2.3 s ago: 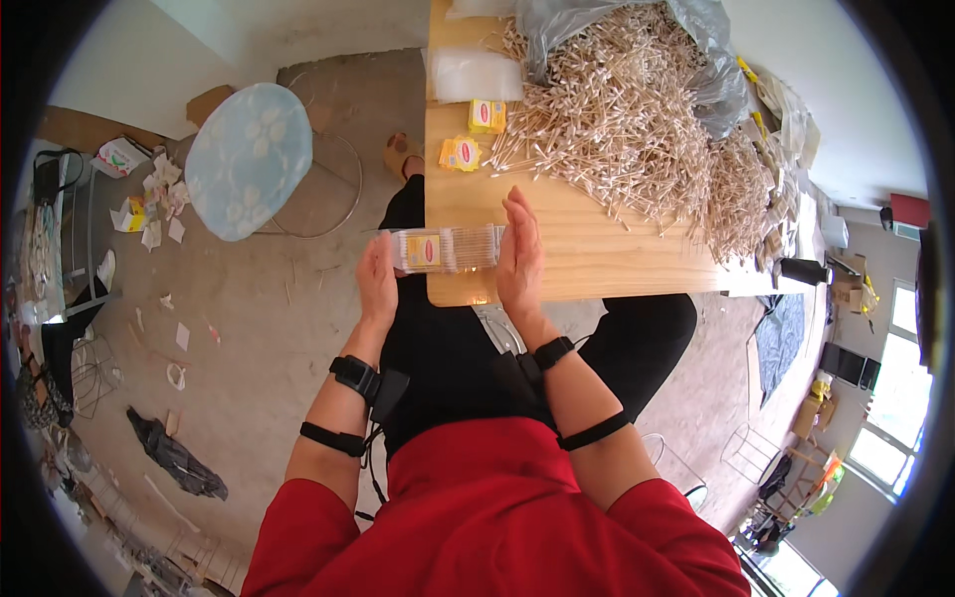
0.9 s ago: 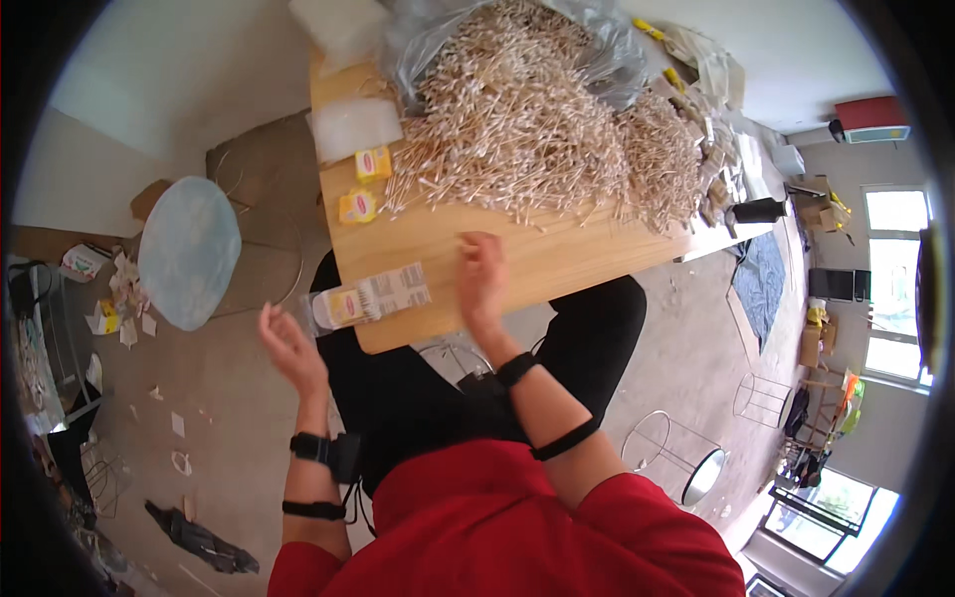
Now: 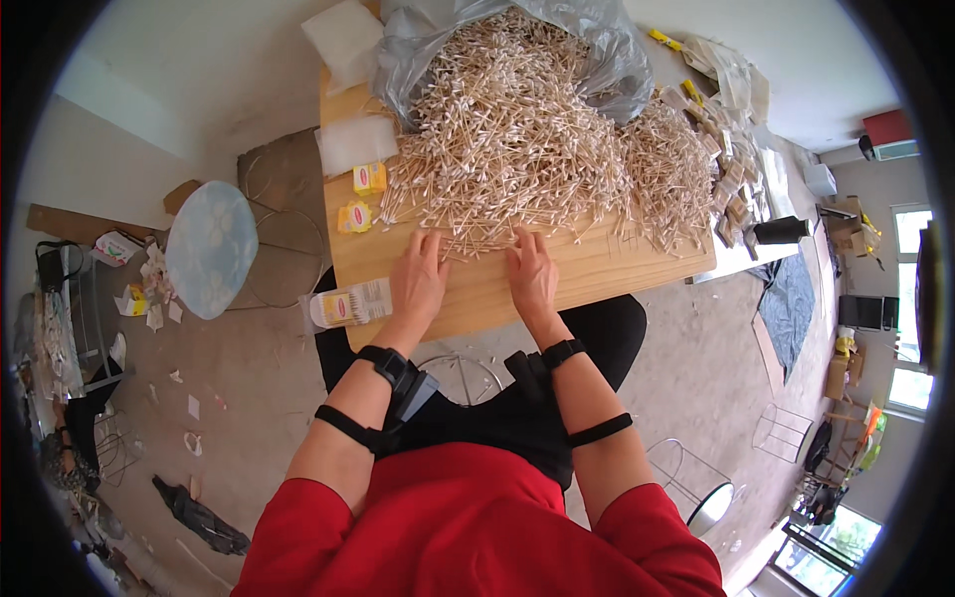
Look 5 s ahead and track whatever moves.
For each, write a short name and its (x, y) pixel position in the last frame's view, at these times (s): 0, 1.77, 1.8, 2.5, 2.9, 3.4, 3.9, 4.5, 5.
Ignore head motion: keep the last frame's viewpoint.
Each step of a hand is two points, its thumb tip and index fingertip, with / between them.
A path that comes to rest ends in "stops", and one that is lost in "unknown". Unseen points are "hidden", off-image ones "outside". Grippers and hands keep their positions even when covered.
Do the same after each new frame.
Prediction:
left hand: (447, 263)/(441, 243) (441, 316)/(439, 309) (442, 317)/(440, 309) (448, 315)/(447, 291) stops
right hand: (505, 252)/(511, 236) (421, 276)/(429, 277) (423, 277)/(431, 278) (479, 273)/(483, 270) (476, 278)/(479, 275) (485, 288)/(491, 284) (492, 280)/(496, 272) (486, 275)/(491, 265) (477, 281)/(482, 278)

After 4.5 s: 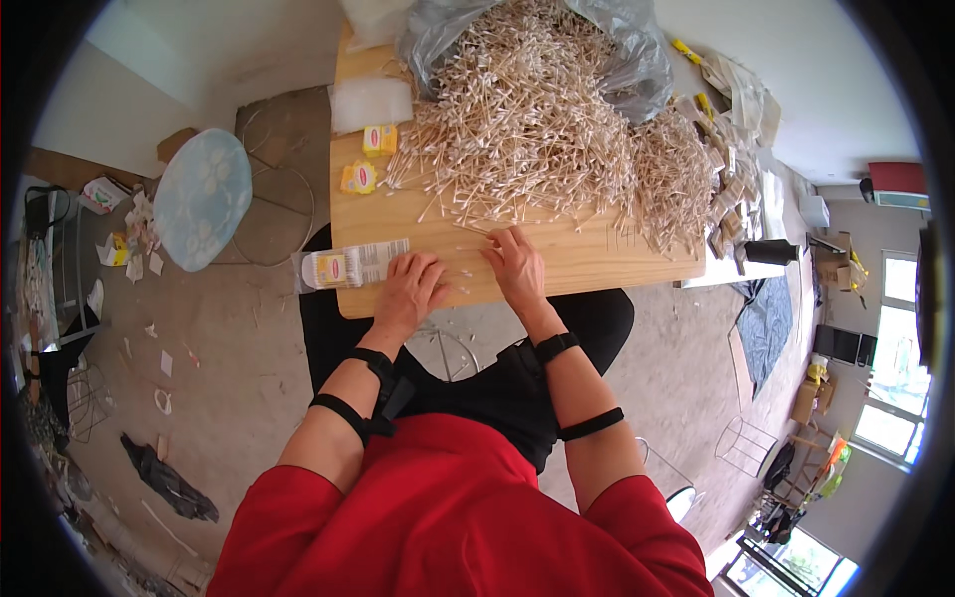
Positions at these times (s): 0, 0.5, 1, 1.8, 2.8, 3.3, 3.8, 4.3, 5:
right hand: (484, 251)/(490, 241) (474, 256)/(480, 254) (497, 240)/(500, 239) (466, 241)/(476, 237) (490, 253)/(499, 239) (502, 247)/(506, 241) (478, 241)/(477, 232) (476, 224)/(478, 221) (484, 252)/(490, 252)

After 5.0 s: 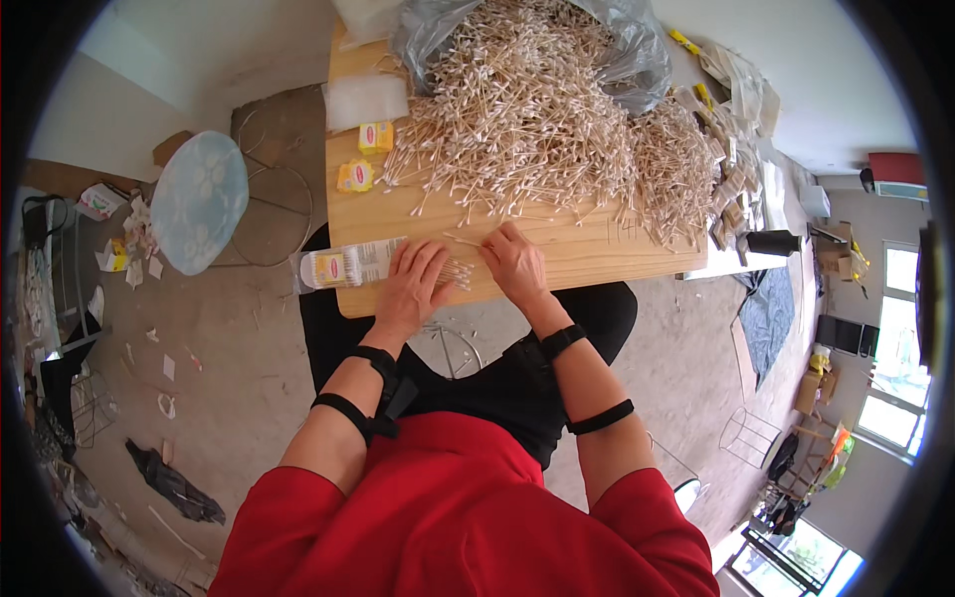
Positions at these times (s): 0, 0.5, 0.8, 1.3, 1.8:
left hand: (447, 285)/(446, 252) (448, 283)/(448, 246) (450, 282)/(450, 242) (446, 283)/(447, 244) (448, 281)/(440, 225)
right hand: (483, 248)/(489, 248) (486, 248)/(487, 241) (501, 240)/(493, 231) (498, 242)/(501, 237) (506, 259)/(506, 254)

